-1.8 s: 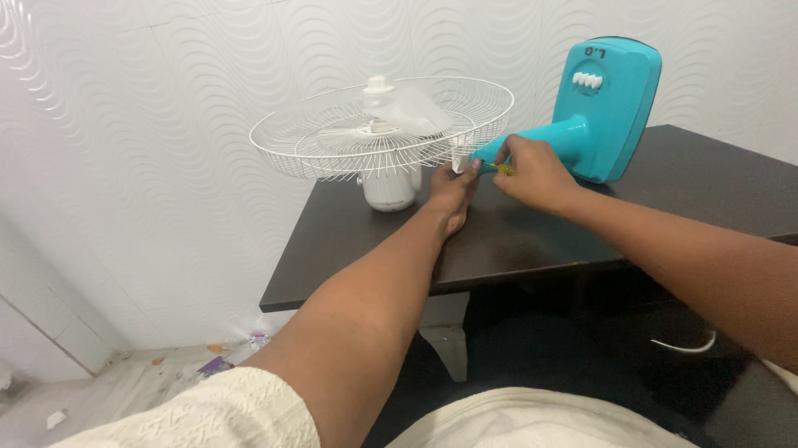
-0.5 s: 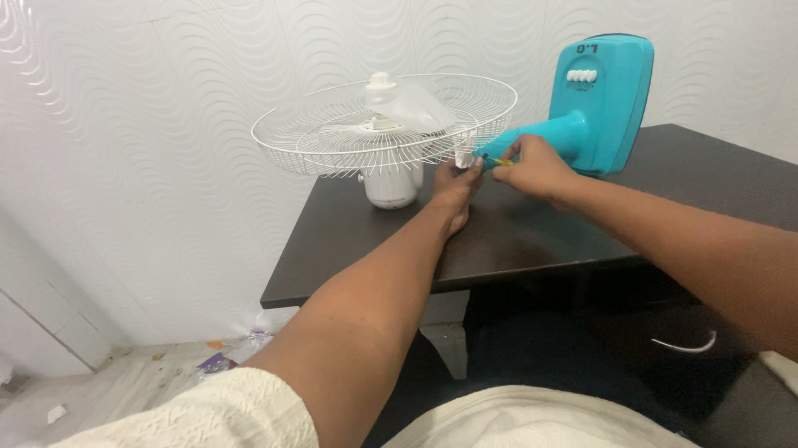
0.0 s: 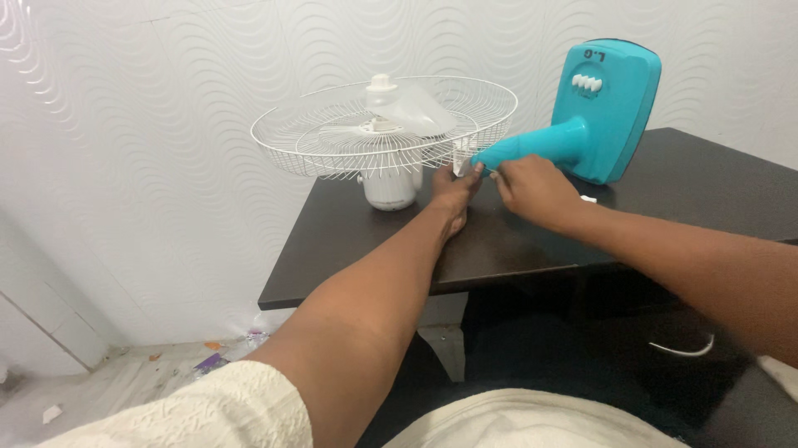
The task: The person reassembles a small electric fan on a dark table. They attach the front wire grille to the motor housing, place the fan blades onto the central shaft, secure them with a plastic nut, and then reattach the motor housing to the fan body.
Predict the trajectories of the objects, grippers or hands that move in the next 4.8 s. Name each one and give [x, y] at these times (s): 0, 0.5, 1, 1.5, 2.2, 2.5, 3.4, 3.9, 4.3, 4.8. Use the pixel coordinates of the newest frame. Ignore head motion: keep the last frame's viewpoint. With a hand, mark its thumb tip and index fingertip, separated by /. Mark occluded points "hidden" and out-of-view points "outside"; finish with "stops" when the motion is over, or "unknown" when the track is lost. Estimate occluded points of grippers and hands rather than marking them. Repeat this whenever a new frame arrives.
teal fan base with neck: [583, 133] [586, 134] [584, 133] [586, 134] [586, 138] [604, 130] [582, 125] [601, 117] [592, 118] [602, 123]
yellow screwdriver: [495, 173] [503, 178] [500, 177] [524, 177] [693, 201] [681, 202] [642, 206] stops
bolt with white plastic knob: [589, 199] [589, 199] [589, 199] [589, 199] [589, 199] [593, 189] [635, 162] [513, 140] [494, 150] hidden
left hand: [481, 166]/[472, 163] [485, 166]/[477, 162] [488, 166]/[481, 164] [488, 166]/[480, 162] [470, 150]/[472, 157] [482, 153]/[475, 158] [508, 169]/[473, 154] [514, 179]/[484, 153] [513, 178]/[486, 154] [508, 170]/[487, 157]
right hand: [494, 177]/[509, 184] [504, 171]/[500, 181] [500, 182]/[511, 180] [532, 179]/[538, 176] [593, 211]/[573, 201] [597, 199]/[591, 198] [625, 173]/[623, 163] [518, 143]/[515, 125] [503, 156]/[499, 144] [522, 181]/[498, 143]

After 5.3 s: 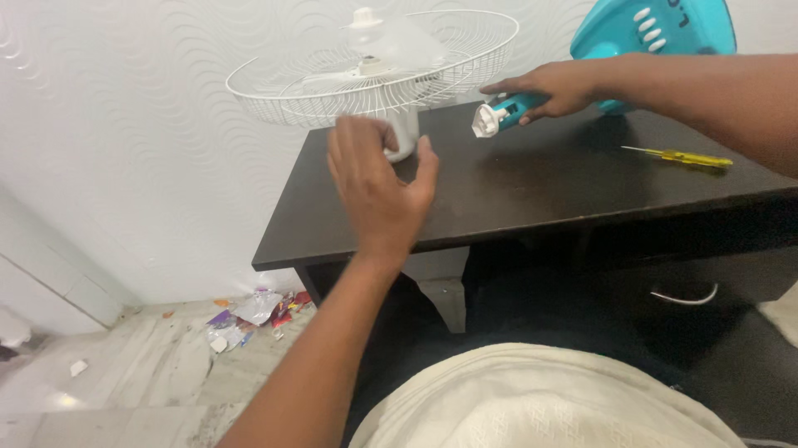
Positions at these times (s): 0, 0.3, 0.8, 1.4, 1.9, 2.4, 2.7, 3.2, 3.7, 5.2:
teal fan base with neck: [623, 47] [613, 48] [602, 97] [591, 79] [608, 63] [619, 58] [622, 56] [659, 93] [642, 63] [628, 70]
white fan motor with wire grille and blades: [378, 87] [398, 93] [369, 75] [391, 81] [398, 79] [403, 80] [406, 78] [415, 78] [416, 88] [434, 93]
left hand: [426, 141]/[394, 131] [408, 108]/[402, 54] [344, 51]/[316, 33] [357, 43]/[337, 32] [373, 51]/[341, 41] [392, 50]/[358, 23] [400, 52]/[366, 26] [410, 62]/[406, 24] [426, 78]/[431, 21] [454, 82]/[452, 73]
right hand: [524, 125]/[489, 86] [515, 122]/[505, 92] [496, 103]/[487, 85] [508, 63]/[507, 34] [517, 65]/[509, 34] [517, 69]/[506, 43] [521, 68]/[512, 41] [529, 123]/[508, 51] [518, 131]/[504, 65] [644, 72]/[679, 56]

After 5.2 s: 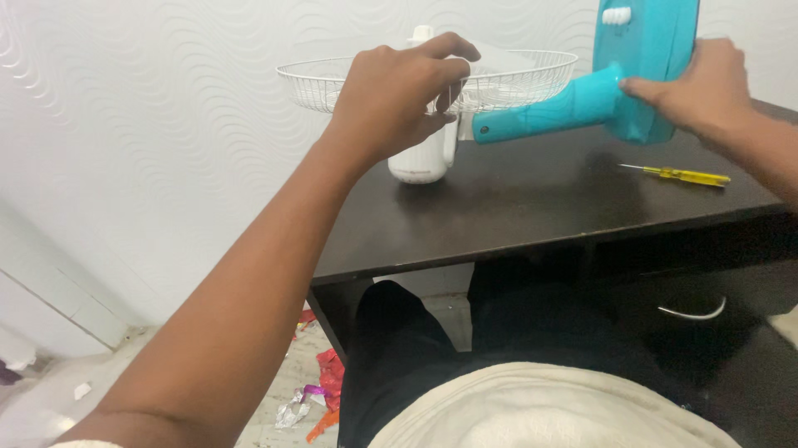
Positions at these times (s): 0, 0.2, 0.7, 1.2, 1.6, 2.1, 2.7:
teal fan base with neck: [617, 90] [607, 94] [601, 97] stops
white fan motor with wire grille and blades: [430, 115] [430, 109] [422, 105] [420, 95] stops
left hand: [448, 106]/[446, 98] [454, 109]/[458, 99] [448, 53]/[415, 61] outside outside outside/[366, 9] outside/[368, 20]
right hand: [634, 90]/[667, 74] [616, 100]/[645, 89] [625, 84]/[672, 40] unknown

